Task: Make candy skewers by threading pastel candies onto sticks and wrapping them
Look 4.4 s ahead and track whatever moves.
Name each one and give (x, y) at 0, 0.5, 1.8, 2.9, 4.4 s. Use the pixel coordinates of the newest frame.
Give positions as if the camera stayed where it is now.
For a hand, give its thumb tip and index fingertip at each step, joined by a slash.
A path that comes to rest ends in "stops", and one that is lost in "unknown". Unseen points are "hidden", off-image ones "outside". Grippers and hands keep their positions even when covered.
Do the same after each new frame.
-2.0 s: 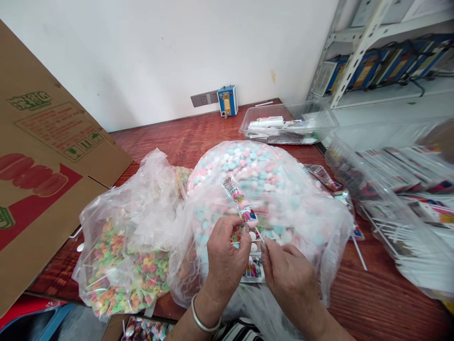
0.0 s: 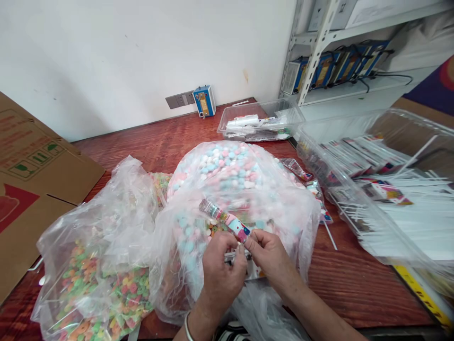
candy skewer in printed wrapper: (229, 222) (208, 232) (215, 216) (236, 207) (218, 221)
left hand: (236, 240)/(237, 246) (207, 211)/(212, 212) (232, 219)/(234, 225) (239, 226)/(228, 206) (217, 212)/(216, 210)
right hand: (241, 235)/(255, 252) (240, 259)/(240, 273) (236, 246)/(235, 256) (244, 228)/(241, 232) (238, 246)/(241, 254)

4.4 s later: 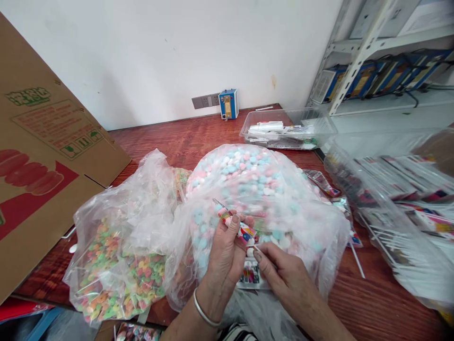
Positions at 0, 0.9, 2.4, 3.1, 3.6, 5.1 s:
candy skewer in printed wrapper: (237, 224) (248, 221) (235, 221) (244, 227) (248, 219) (245, 209)
left hand: (238, 215)/(235, 212) (260, 234)/(256, 213) (245, 224)/(244, 214) (245, 221)/(247, 211) (254, 236)/(251, 214) (249, 224)/(254, 222)
right hand: (255, 252)/(257, 261) (261, 233)/(257, 235) (257, 253)/(251, 255) (258, 245)/(255, 241) (253, 237)/(253, 245) (253, 239)/(254, 252)

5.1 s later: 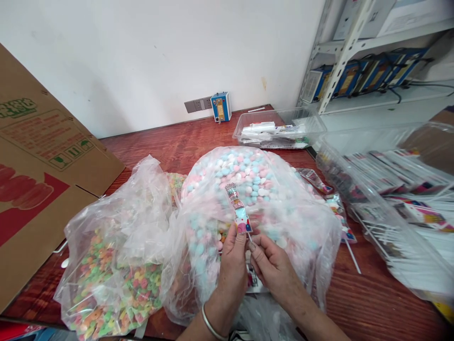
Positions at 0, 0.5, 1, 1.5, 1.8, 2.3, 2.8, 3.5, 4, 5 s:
candy skewer in printed wrapper: (240, 212) (243, 213) (241, 216) (245, 220) (244, 220) (248, 218) (253, 217) (255, 213) (234, 233) (233, 224)
left hand: (245, 227)/(250, 225) (245, 238)/(247, 250) (244, 238)/(252, 235) (256, 235)/(254, 216) (249, 232)/(241, 211) (258, 239)/(240, 209) (252, 229)/(242, 212) (254, 240)/(255, 217) (235, 212)/(231, 201) (247, 232)/(255, 224)
right hand: (249, 242)/(250, 255) (254, 245)/(253, 259) (257, 245)/(256, 257) (258, 244)/(255, 245) (255, 243)/(253, 250) (258, 239)/(255, 242) (257, 239)/(251, 246) (265, 242)/(257, 240) (254, 269)/(252, 281) (257, 272)/(253, 280)

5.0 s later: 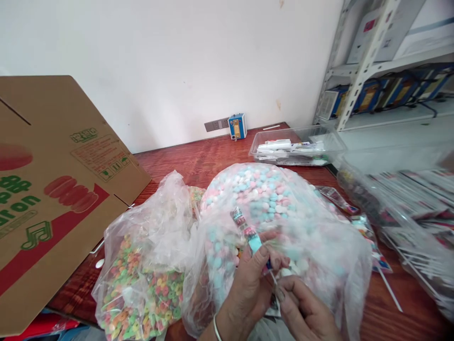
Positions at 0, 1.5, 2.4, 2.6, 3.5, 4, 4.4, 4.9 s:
candy skewer in printed wrapper: (252, 239) (267, 236) (268, 238) (263, 236) (264, 239) (268, 241) (264, 241) (261, 240)
left hand: (266, 247)/(273, 240) (283, 261)/(291, 263) (283, 260)/(289, 272) (275, 255)/(284, 256) (272, 250)/(284, 251) (282, 261)/(294, 258) (284, 265)/(295, 261) (273, 251)/(281, 255)
right hand: (276, 289)/(273, 299) (289, 279)/(284, 292) (291, 273)/(287, 286) (290, 274)/(287, 288) (286, 288)/(281, 286) (290, 289)/(281, 280) (292, 283)/(286, 281) (285, 282)/(278, 282)

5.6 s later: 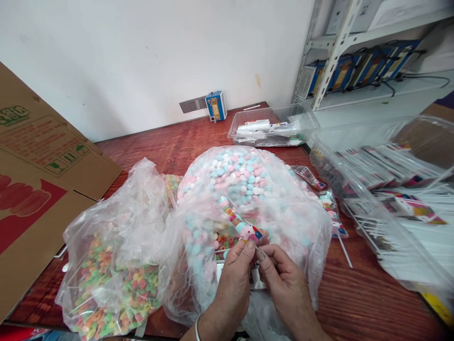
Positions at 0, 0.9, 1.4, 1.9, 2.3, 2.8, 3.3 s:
candy skewer in printed wrapper: (239, 222) (239, 222) (237, 222) (241, 222) (256, 230) (240, 221) (258, 219)
left hand: (255, 239)/(264, 237) (252, 236)/(264, 237) (250, 238)/(260, 250) (253, 239)/(261, 241) (255, 239)/(263, 232) (248, 236)/(249, 244) (263, 243)/(263, 261)
right hand: (258, 253)/(255, 261) (260, 256)/(257, 270) (257, 253)/(257, 260) (263, 252)/(252, 244) (252, 243)/(248, 247) (260, 246)/(257, 227) (257, 240)/(246, 234)

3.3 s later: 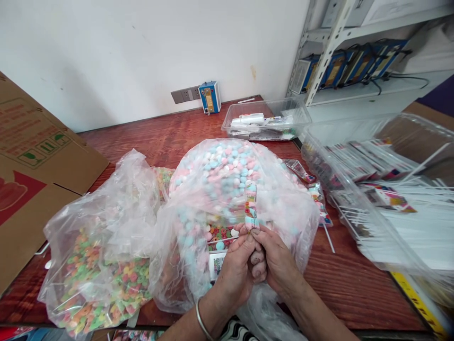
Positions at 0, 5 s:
right hand: (249, 230)/(239, 225) outside

